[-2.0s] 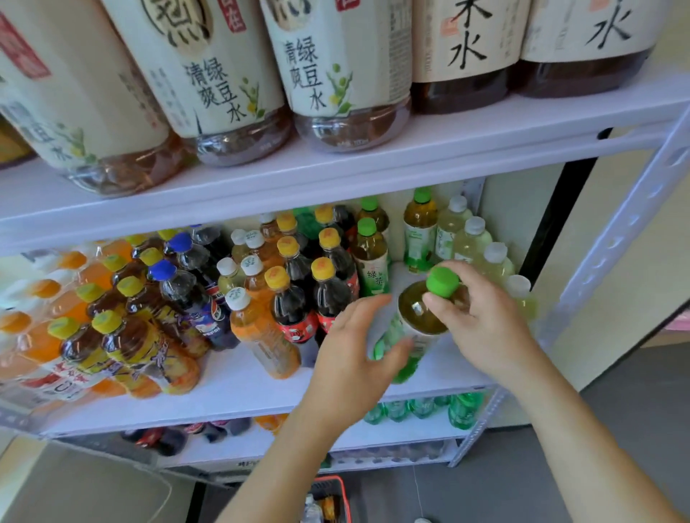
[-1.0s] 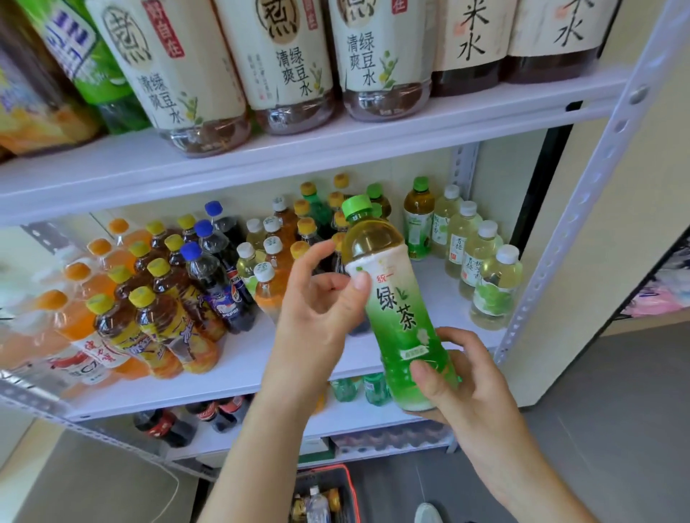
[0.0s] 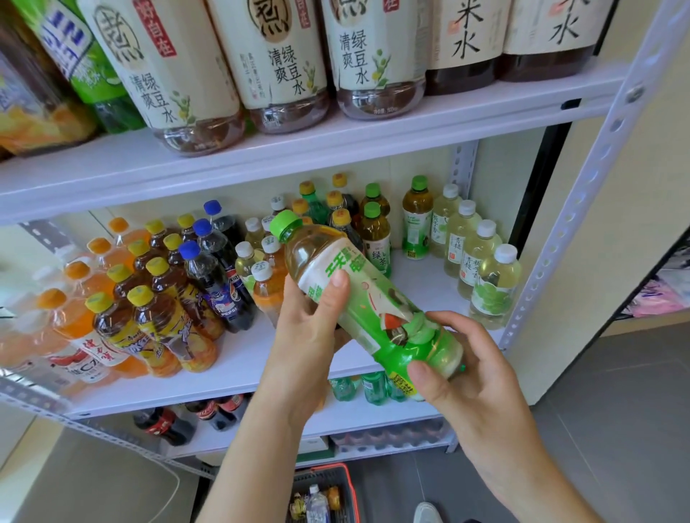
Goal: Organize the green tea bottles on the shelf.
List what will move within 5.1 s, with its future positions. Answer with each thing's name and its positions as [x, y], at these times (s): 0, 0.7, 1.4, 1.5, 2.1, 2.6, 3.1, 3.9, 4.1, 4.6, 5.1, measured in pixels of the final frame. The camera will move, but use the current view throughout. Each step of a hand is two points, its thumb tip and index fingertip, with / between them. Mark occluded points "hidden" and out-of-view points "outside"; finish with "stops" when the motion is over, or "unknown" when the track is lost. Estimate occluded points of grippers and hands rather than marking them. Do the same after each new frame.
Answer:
green tea bottle: [364, 302] [360, 297] [348, 307] [342, 310] [339, 304] [383, 298] [388, 288] [394, 288] [403, 290] [411, 272] [407, 270]
left hand: [346, 275]/[338, 257] [335, 268]/[318, 255] [331, 284]/[341, 270] [329, 271]/[344, 266] [303, 258]/[312, 263] [357, 323]/[383, 341] [319, 304]/[321, 292] [383, 206]/[360, 223] [388, 204]/[381, 201] [396, 196]/[368, 218] [403, 212]/[395, 214]
right hand: [409, 371]/[419, 322] [420, 351]/[390, 333] [402, 340]/[361, 347] [387, 357]/[364, 341] [383, 363]/[402, 300] [361, 306]/[410, 206] [457, 258]/[462, 234] [388, 345]/[400, 294] [413, 331]/[402, 295] [424, 322]/[425, 299] [427, 303]/[414, 298]

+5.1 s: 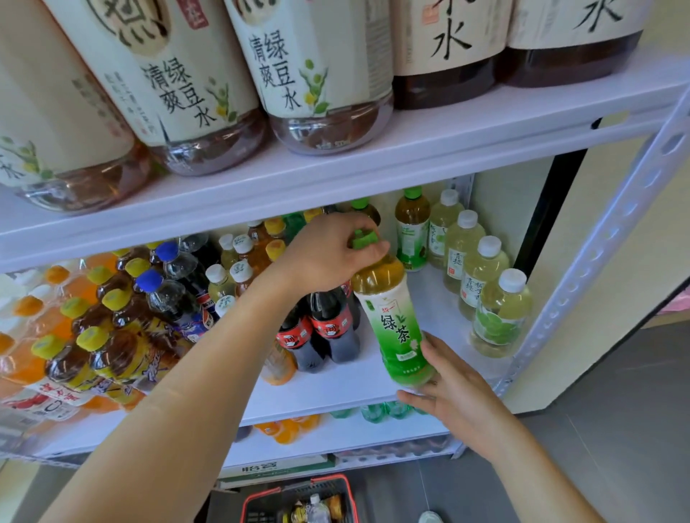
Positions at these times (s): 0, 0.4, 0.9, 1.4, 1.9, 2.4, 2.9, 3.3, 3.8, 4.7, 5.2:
green tea bottle: [391, 313] [373, 287] [377, 289] [382, 297] [368, 272] stops
green tea bottle: [412, 229] [412, 229] [411, 237] [411, 249] [432, 362] [395, 372] [389, 394] [369, 372] [373, 370] [366, 361] [377, 368]
left hand: [387, 241]/[378, 241] [378, 262]/[364, 243] [379, 255]/[362, 239] [368, 259]/[372, 250] [450, 416]/[430, 355] [381, 376]/[415, 358] [361, 305]/[373, 286] [342, 294]/[331, 271] [333, 307]/[302, 255] [297, 291]/[274, 274] [266, 319]/[280, 300]
right hand: [419, 345]/[405, 334] [413, 314]/[416, 293] [405, 208]/[410, 196] [409, 232]/[419, 211] [476, 272]/[466, 243] [402, 431]/[392, 359] [428, 443]/[370, 397] [374, 497]/[406, 384] [430, 475]/[417, 379] [451, 468]/[467, 360] [498, 385]/[443, 364]

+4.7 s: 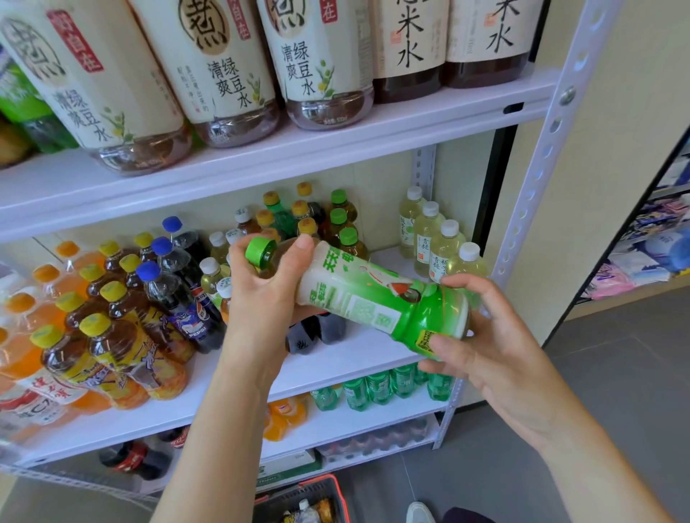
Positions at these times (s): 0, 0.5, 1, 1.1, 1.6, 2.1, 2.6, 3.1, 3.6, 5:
green tea bottle: [361, 293] [369, 301] [360, 296] [361, 299] [362, 303] [358, 293] [342, 296] [357, 296] [369, 312] [365, 304]
clear pale drink bottle with white cap: [468, 267] [468, 267] [468, 267] [468, 267] [468, 267] [468, 267] [468, 267] [468, 267] [468, 267] [466, 288]
left hand: [308, 234]/[282, 235] [284, 259]/[292, 249] [281, 252]/[281, 228] [311, 264]/[285, 218] [338, 278]/[310, 231] [333, 259]/[282, 220] [357, 271]/[325, 256] [351, 245]/[314, 228] [370, 263]/[357, 251] [472, 274]/[479, 247]
right hand: [430, 342]/[436, 283] [459, 298]/[419, 297] [439, 327]/[421, 301] [444, 322]/[422, 324] [391, 398]/[404, 299] [383, 383]/[397, 315] [363, 378]/[382, 313] [399, 335]/[391, 318] [373, 366]/[380, 336] [449, 343]/[443, 327]

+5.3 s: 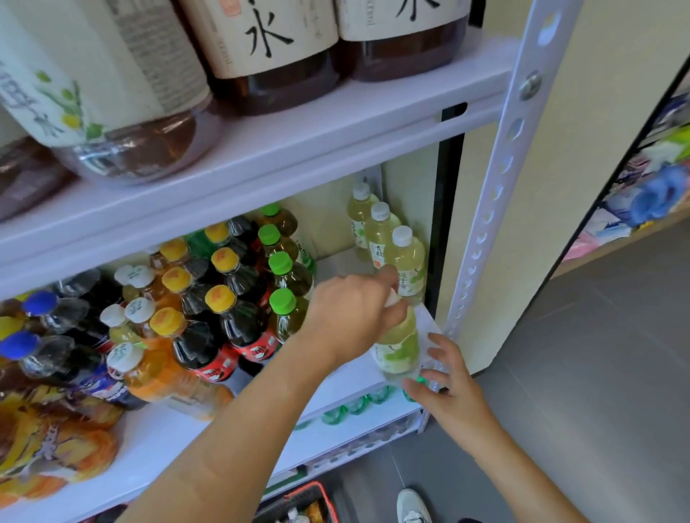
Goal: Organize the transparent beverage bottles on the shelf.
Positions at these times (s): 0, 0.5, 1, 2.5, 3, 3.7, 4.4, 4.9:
clear pale drink bottle with white cap: [396, 340] [340, 362] [312, 381] [303, 365] [374, 351] [367, 326] [331, 240] [332, 242]
left hand: [407, 298]/[390, 283] [270, 287]/[289, 291] [239, 271]/[249, 306] [233, 269]/[256, 269] [366, 396]/[375, 318] [330, 334]/[311, 274] [337, 239]/[332, 193] [325, 229]/[319, 206]
right hand: [401, 381]/[421, 337] [414, 350]/[362, 390] [381, 415]/[363, 360] [382, 382]/[357, 353] [345, 373]/[397, 253] [431, 307]/[407, 317] [380, 278]/[418, 238] [377, 270]/[405, 239]

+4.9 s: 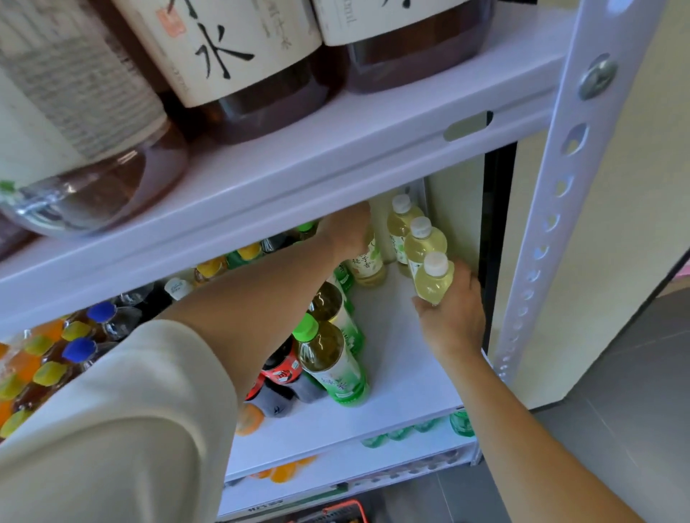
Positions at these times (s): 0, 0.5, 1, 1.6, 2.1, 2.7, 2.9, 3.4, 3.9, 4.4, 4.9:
clear pale drink bottle with white cap: [367, 259] [363, 260] [341, 241] stops
clear pale drink bottle with white cap: [434, 283] [399, 313] [310, 434] [301, 420] [310, 406] [328, 409] [309, 408] [331, 411] [331, 387] [380, 369] [365, 309]
left hand: [362, 244]/[356, 220] [365, 228]/[362, 213] [330, 324]/[351, 292] [258, 303]/[308, 291] [274, 332]/[280, 285] [281, 334]/[289, 266] [295, 319]/[278, 253] [290, 314]/[290, 291] [291, 301]/[313, 300] [317, 331]/[327, 295] [368, 273]/[352, 261]
right hand: [415, 292]/[449, 257] [375, 317]/[418, 266] [347, 339]/[366, 311] [372, 471]/[353, 395] [402, 433]/[352, 404] [420, 414]/[333, 466] [368, 482]/[354, 405] [447, 409]/[357, 444] [432, 428]/[354, 439] [453, 365]/[412, 365] [418, 315]/[437, 285]

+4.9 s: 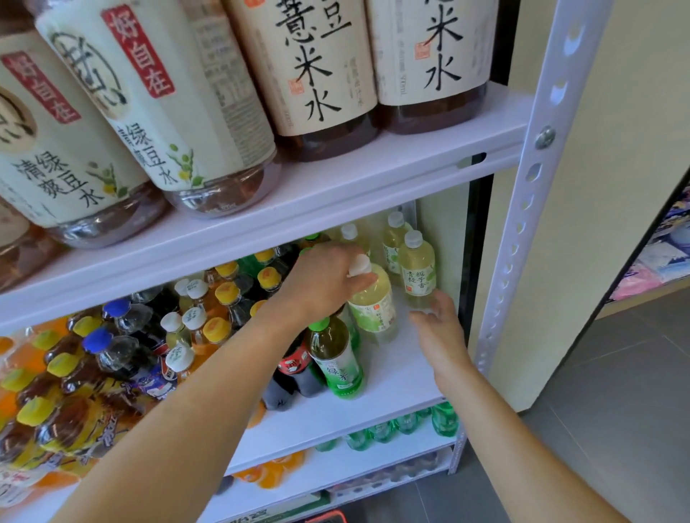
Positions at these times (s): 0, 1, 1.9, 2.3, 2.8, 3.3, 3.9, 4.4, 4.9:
clear pale drink bottle with white cap: [372, 302] [363, 285] [332, 277] stops
clear pale drink bottle with white cap: [417, 267] [403, 282] [349, 371] [367, 374] [355, 366] [361, 367] [359, 376] [387, 403] [362, 368]
left hand: [375, 272]/[360, 263] [348, 257]/[342, 262] [324, 281]/[345, 287] [323, 282]/[330, 265] [316, 277]/[320, 270] [368, 321]/[349, 266] [344, 317]/[339, 263] [416, 436]/[418, 371] [381, 432]/[347, 340]
right hand: [412, 312]/[427, 288] [382, 296]/[407, 267] [392, 439]/[392, 355] [423, 375]/[368, 382] [393, 434]/[399, 359] [409, 377]/[351, 429] [413, 379]/[351, 391] [413, 334]/[367, 349] [376, 362]/[393, 286]

